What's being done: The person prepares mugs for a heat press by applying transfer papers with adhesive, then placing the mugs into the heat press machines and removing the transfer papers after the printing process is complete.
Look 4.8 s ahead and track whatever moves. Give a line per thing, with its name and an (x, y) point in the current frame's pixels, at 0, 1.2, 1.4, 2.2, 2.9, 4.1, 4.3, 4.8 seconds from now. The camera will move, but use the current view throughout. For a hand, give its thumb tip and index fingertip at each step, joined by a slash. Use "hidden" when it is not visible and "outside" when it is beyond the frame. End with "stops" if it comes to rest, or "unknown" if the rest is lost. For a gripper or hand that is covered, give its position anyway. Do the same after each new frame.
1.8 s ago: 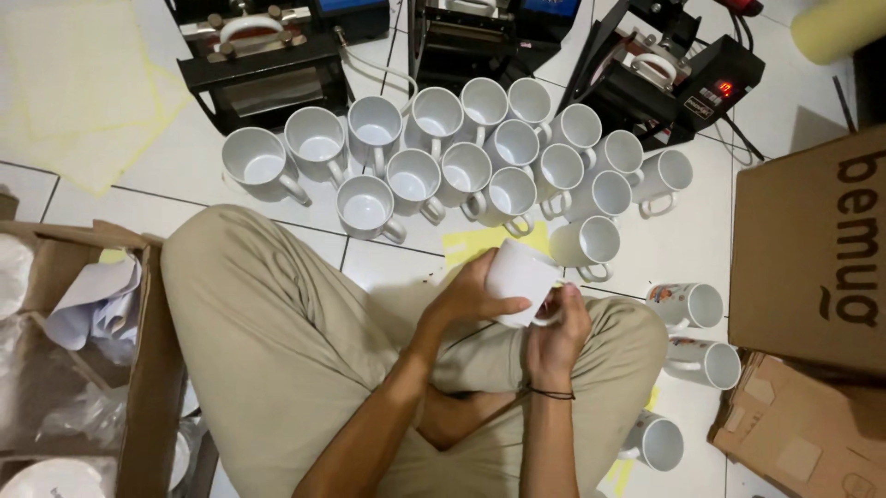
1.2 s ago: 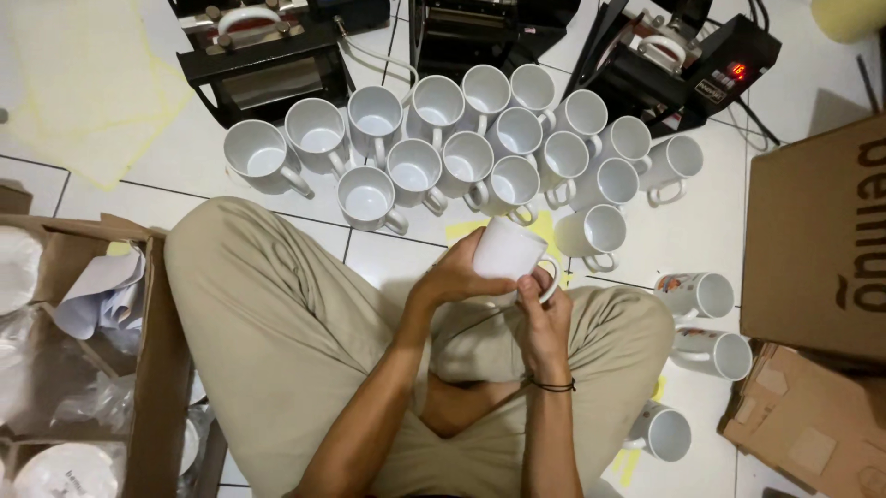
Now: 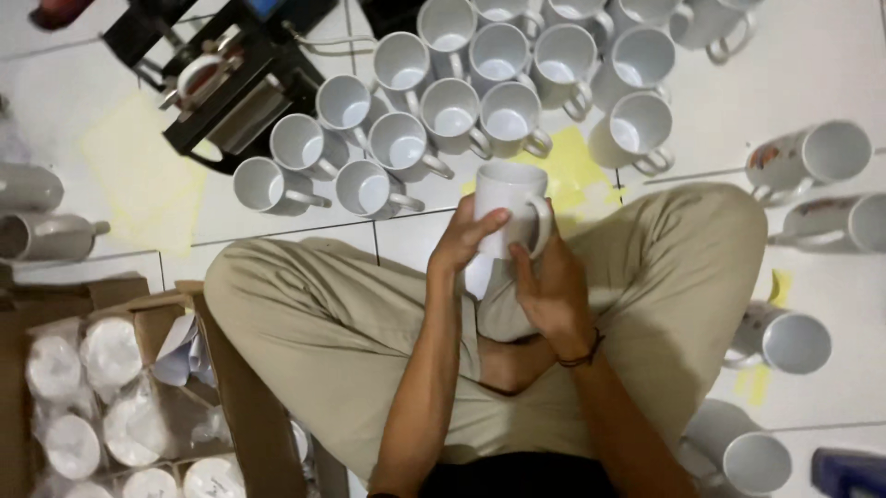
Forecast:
left hand: (520, 217)/(512, 203) (518, 219)/(509, 207) (513, 220)/(504, 209) (517, 218)/(502, 203) (498, 203)/(494, 198) (513, 219)/(502, 203) stops
right hand: (515, 256)/(544, 212) (514, 260)/(550, 220) (515, 262)/(548, 221) (516, 259)/(547, 218) (533, 278)/(536, 214) (514, 261)/(539, 223) stops

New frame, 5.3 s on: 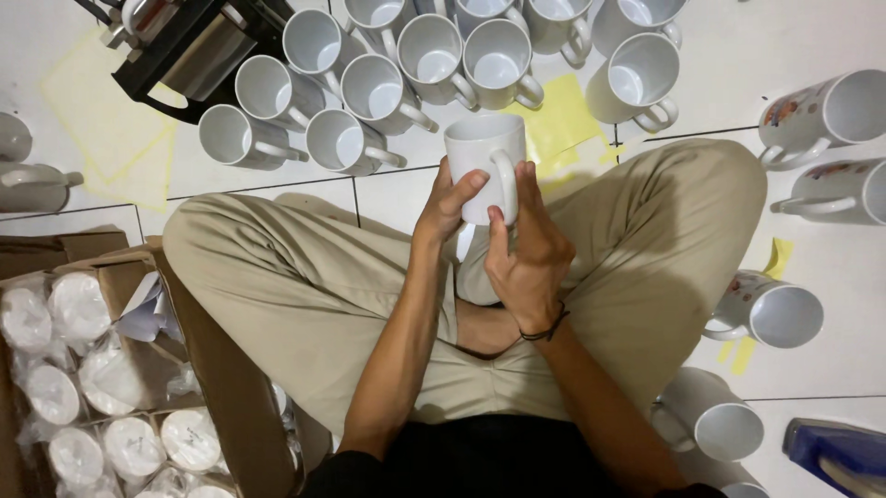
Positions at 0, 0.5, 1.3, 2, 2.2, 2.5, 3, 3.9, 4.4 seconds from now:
white mug wrapped in transfer paper: (485, 167) (490, 167) (487, 167) (376, 137) (339, 132) (342, 134) (339, 136) (351, 139) (361, 136)
left hand: (500, 178)/(487, 155) (516, 186)/(504, 162) (503, 194)/(490, 171) (409, 164)/(380, 137) (377, 162)/(349, 138) (379, 164)/(345, 142) (368, 165)/(346, 147) (380, 165)/(351, 143) (389, 166)/(359, 140)
right hand: (498, 217)/(521, 179) (477, 222)/(526, 179) (513, 210)/(523, 169) (509, 186)/(518, 165) (482, 213)/(508, 194) (494, 205)/(509, 194) (489, 207)/(504, 197) (494, 205)/(502, 200) (494, 205)/(499, 205)

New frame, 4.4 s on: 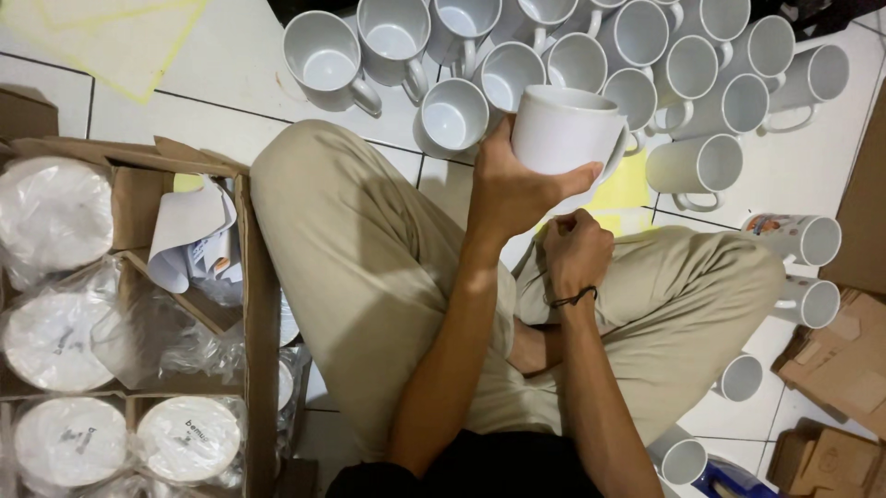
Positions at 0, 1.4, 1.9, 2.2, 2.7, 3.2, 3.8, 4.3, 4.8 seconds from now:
white mug wrapped in transfer paper: (566, 138) (583, 141) (575, 141) (575, 136) (591, 142) (590, 146) (584, 156) (586, 160) (586, 171)
left hand: (604, 182)/(543, 137) (627, 198)/(579, 147) (615, 198)/(573, 150) (611, 196)/(572, 147) (608, 197)/(567, 147) (604, 208)/(557, 147) (590, 217)/(550, 156) (604, 222)/(569, 163) (601, 227)/(557, 160)
right hand: (558, 233)/(563, 234) (656, 209)/(713, 173) (646, 199)/(697, 152) (640, 195)/(688, 150) (642, 193)/(716, 162) (639, 195)/(716, 156) (643, 189)/(698, 158) (639, 186)/(663, 168) (641, 195)/(656, 183)

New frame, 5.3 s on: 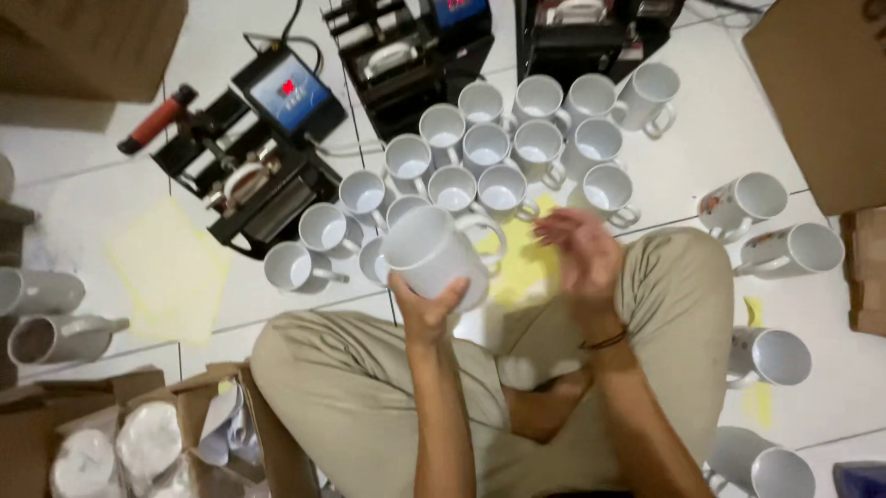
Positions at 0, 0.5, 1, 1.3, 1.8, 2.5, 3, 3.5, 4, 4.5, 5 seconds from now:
white mug wrapped in transfer paper: (435, 257) (389, 264) (403, 254) (401, 258) (410, 256) (340, 447) (356, 443) (374, 433) (411, 420) (547, 254) (543, 49)
small strip of adhesive tape: hidden hidden hidden hidden hidden (392, 444) (391, 416) (410, 378) hidden hidden hidden
left hand: (471, 292)/(417, 262) (441, 289)/(363, 259) (448, 291)/(375, 266) (448, 290)/(374, 261) (452, 293)/(387, 269) (304, 409)/(365, 384) (335, 391)/(378, 365) (381, 394)/(407, 370) (413, 353)/(432, 342) (572, 301)/(560, 235) (526, 87)/(557, 21)
right hand: (573, 237)/(552, 220) (494, 293)/(508, 276) (486, 277)/(493, 258) (487, 271)/(487, 260) (490, 275)/(492, 271) (401, 426)/(400, 433) (382, 414)/(392, 412) (394, 377)/(397, 371) (455, 441)/(441, 349) (630, 149)/(632, 129) outside

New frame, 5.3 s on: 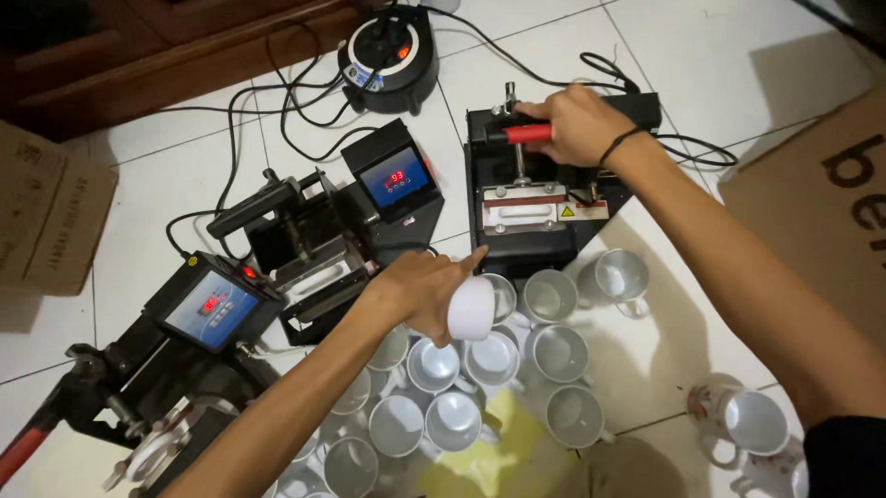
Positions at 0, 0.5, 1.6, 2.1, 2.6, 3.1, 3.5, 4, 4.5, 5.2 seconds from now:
white mug wrapped in transfer paper: (469, 308) (464, 312) (462, 299) (458, 350) outside outside outside outside outside (619, 195)
white mug wrapped in transfer paper: (523, 213) (523, 213) (509, 200) (453, 218) (600, 385) outside outside outside outside hidden
heat press lever with red grip: (533, 134) (507, 87) stops
left hand: (438, 358)/(486, 257) (434, 350)/(484, 256) (430, 343)/(486, 258) (437, 418)/(470, 276) outside outside outside outside outside (519, 333)/(507, 263)
right hand: (534, 155)/(521, 115) (517, 29)/(526, 29) (522, 183)/(523, 187) (469, 214)/(474, 208) (607, 417)/(594, 436) outside outside outside outside (648, 209)/(647, 214)

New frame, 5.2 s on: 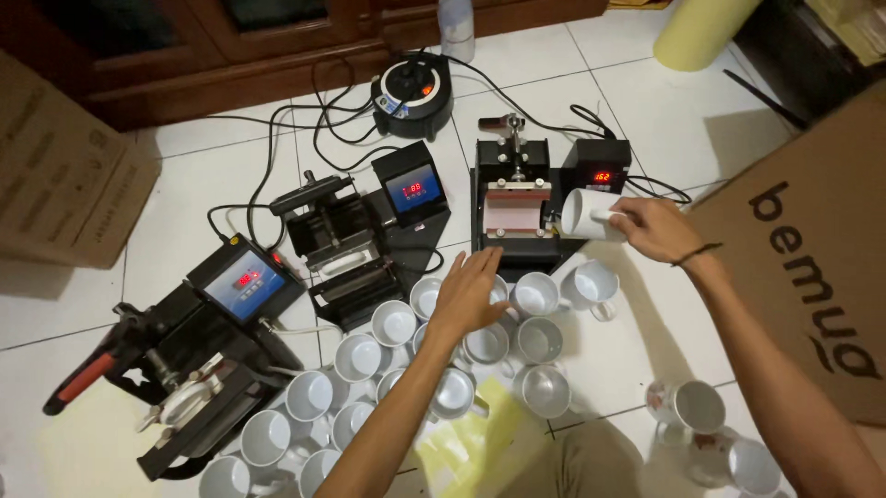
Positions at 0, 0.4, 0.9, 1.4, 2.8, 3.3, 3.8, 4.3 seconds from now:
white mug wrapped in transfer paper: (592, 214) (574, 217) (544, 216) (513, 215) (521, 227) stops
heat press lever with red grip: (497, 125) (497, 125) (497, 125) (497, 125) (509, 92) (545, 55) (537, 161) (537, 161)
right hand: (613, 225)/(613, 230) (581, 220)/(583, 224) (557, 220)/(560, 225) (521, 220)/(520, 218) (534, 61)/(523, 91) (526, 74)/(540, 69) (580, 161)/(571, 142) (614, 230)/(610, 194)

